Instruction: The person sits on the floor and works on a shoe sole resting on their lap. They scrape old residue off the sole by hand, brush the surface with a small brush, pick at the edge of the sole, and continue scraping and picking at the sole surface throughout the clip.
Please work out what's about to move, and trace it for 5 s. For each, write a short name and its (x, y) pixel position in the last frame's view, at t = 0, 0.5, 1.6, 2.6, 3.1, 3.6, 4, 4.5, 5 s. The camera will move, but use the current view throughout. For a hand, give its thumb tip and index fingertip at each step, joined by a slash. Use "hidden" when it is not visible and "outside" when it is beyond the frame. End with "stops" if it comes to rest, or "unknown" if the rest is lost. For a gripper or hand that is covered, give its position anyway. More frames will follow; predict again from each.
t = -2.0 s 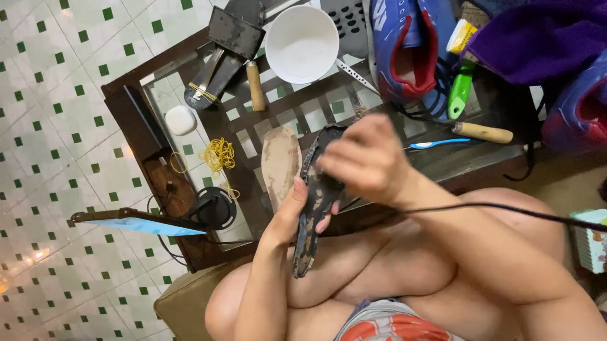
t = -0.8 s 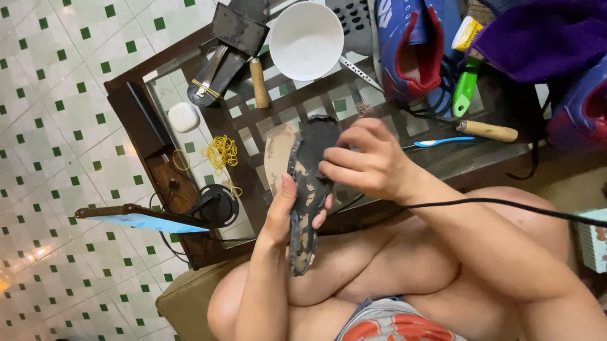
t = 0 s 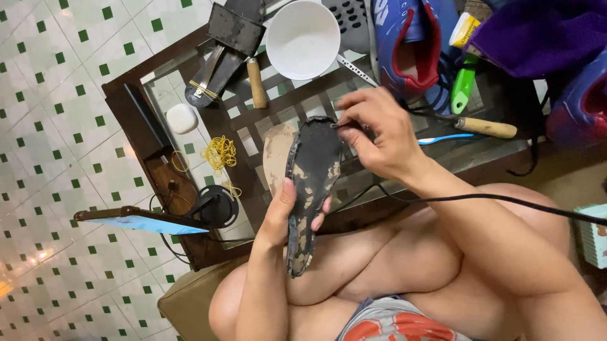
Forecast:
black worn shoe sole: (311, 192) (316, 206) (313, 210) (316, 209) (312, 198) (315, 186) (315, 187) (314, 189) (309, 202)
dark red-brown sandpaper strip: (353, 126) (342, 141) hidden hidden (350, 111) (349, 112) (345, 114) stops
left hand: (283, 176)/(322, 186) (306, 185)/(341, 183) (280, 172)/(336, 181) (286, 174)/(338, 186) (279, 165)/(339, 185) (312, 178)/(335, 195) (330, 194)/(336, 199) (328, 204)/(333, 201) (285, 170)/(336, 177)
right hand: (338, 123)/(337, 125) (334, 145)/(330, 149) (321, 214)/(317, 166) (319, 159)/(316, 160) (349, 105)/(345, 103) (348, 108)/(344, 105) (344, 111)/(341, 108) stops

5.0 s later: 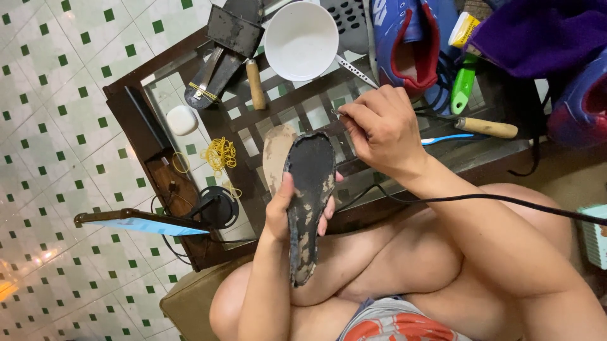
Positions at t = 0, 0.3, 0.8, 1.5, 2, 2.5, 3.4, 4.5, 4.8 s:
blue and white toothbrush: (433, 139) (433, 139) (433, 139) (433, 139) (433, 139) (433, 139) (387, 156) (371, 157) (372, 155)
dark red-brown sandpaper strip: (343, 117) (342, 117) hidden hidden hidden hidden (430, 132) stops
left hand: (285, 171)/(336, 178) (263, 167)/(335, 178) (279, 172)/(335, 190) (280, 171)/(336, 179) (296, 174)/(329, 178) (291, 169)/(322, 176) (285, 168)/(326, 179) (277, 166)/(331, 173) (276, 166)/(331, 174)
right hand: (342, 114)/(340, 111) (342, 112)/(338, 112) (328, 133)/(327, 133) (335, 134)/(337, 129) (329, 150)/(331, 148) (405, 126)/(404, 126) (379, 156)/(370, 155) (351, 149)/(350, 151) (352, 149)/(352, 149)

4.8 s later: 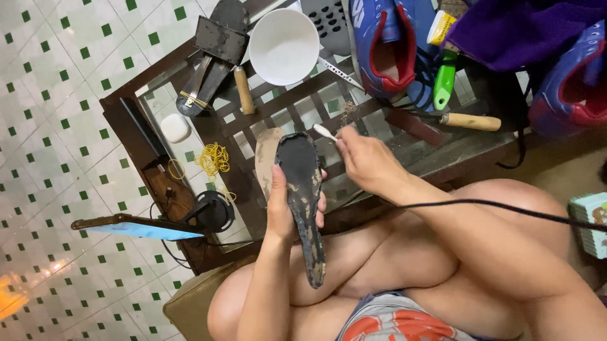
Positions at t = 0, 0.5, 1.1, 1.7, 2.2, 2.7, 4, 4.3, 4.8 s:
blue and white toothbrush: (356, 152) (344, 160) (342, 161) (339, 165) (352, 149) (348, 150) (363, 170) (365, 160) (369, 150)
left hand: (266, 168)/(321, 173) (265, 165)/(322, 173) (269, 167)/(323, 174) (269, 166)/(325, 178) (271, 170)/(326, 177) (267, 169)/(322, 174) (269, 170)/(312, 180) (272, 170)/(313, 188) (274, 171)/(315, 174)
right hand: (340, 147)/(341, 147) (332, 156)/(334, 156) (329, 157)/(330, 151) (324, 159)/(326, 155) (331, 142)/(333, 139) (329, 145)/(332, 143) (339, 171)/(341, 171) (339, 161)/(344, 160) (342, 151)/(346, 149)

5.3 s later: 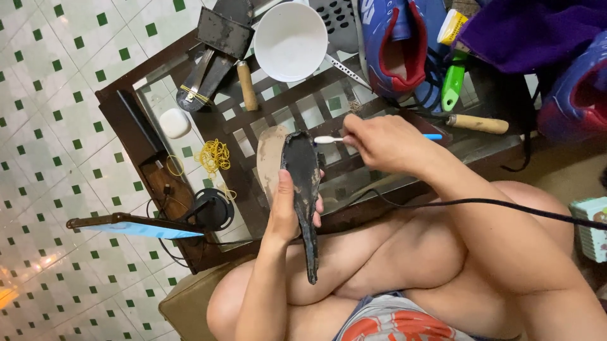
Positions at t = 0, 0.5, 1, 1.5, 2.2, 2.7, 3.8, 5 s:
black worn shoe sole: (303, 199) (303, 200) (303, 201) (308, 204) (314, 208) (303, 203) (308, 203) (289, 192)
blue and white toothbrush: (377, 138) (368, 139) (362, 154) (368, 136) (370, 142) (359, 172) (351, 170) (390, 158)
left hand: (277, 168)/(321, 173) (265, 169)/(323, 170) (264, 170)/(325, 170) (270, 169)/(332, 174) (270, 169)/(337, 192) (257, 171)/(328, 172) (258, 171)/(329, 184) (239, 167)/(304, 155)
right hand: (348, 140)/(354, 137) (342, 137)/(349, 135) (339, 151)/(343, 150) (342, 133)/(349, 131) (344, 142)/(349, 141) (336, 180)/(340, 178) (327, 174)/(334, 170) (410, 130)/(414, 117)

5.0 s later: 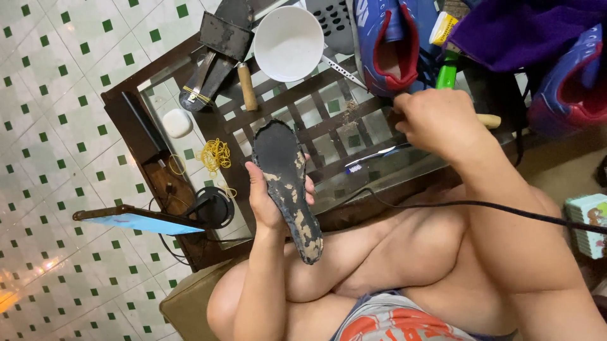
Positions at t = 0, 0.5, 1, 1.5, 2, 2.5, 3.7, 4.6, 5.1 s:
black worn shoe sole: (287, 188) (289, 189) (290, 188) (291, 188) (300, 193) (316, 196) (265, 185) (304, 197) (301, 200)
dark red-brown sandpaper strip: hidden hidden hidden (388, 128) (364, 131) (352, 146) (338, 159) (331, 162) (336, 157)
left hand: (238, 162)/(302, 152) (241, 160)/(306, 150) (245, 162)/(308, 154) (243, 161)/(309, 151) (254, 155)/(322, 158) (297, 170)/(337, 166) (257, 172)/(290, 155) (284, 162)/(327, 198) (282, 161)/(332, 202)
right hand: (405, 128)/(410, 115) (412, 119)/(419, 123) (412, 121)/(411, 122) (400, 133)/(406, 132) (359, 138)/(351, 130) (350, 158)/(343, 157) (347, 161)/(341, 167) (320, 141)/(327, 152) (316, 218)/(315, 180)

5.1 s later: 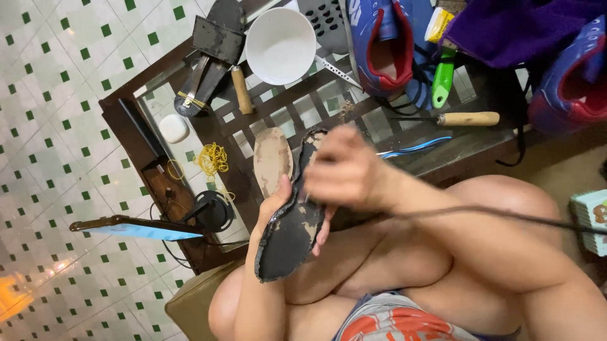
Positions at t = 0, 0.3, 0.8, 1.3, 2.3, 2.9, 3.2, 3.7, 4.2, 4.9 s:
black worn shoe sole: (297, 205) (302, 206) (296, 207) (299, 187) (299, 199) (296, 201) (292, 208) (293, 206) (299, 208) (303, 210)
dark red-brown sandpaper strip: (327, 165) (330, 161) hidden hidden hidden hidden hidden hidden (319, 143) hidden
left hand: (277, 166)/(329, 206) (290, 169)/(327, 205) (285, 164)/(321, 193) (285, 155)/(310, 156) (289, 151)/(328, 174) (281, 156)/(321, 171) (282, 154)/(316, 167) (277, 151)/(316, 192) (282, 149)/(327, 187) (289, 165)/(330, 156)
right hand: (310, 226)/(309, 186) (314, 159)/(324, 144) (311, 208)/(309, 171) (302, 229)/(300, 200) (303, 155)/(318, 145) (301, 185)/(306, 166) (295, 224)/(298, 197) (302, 191)/(306, 167) (310, 152)/(326, 135) (309, 161)/(318, 145)

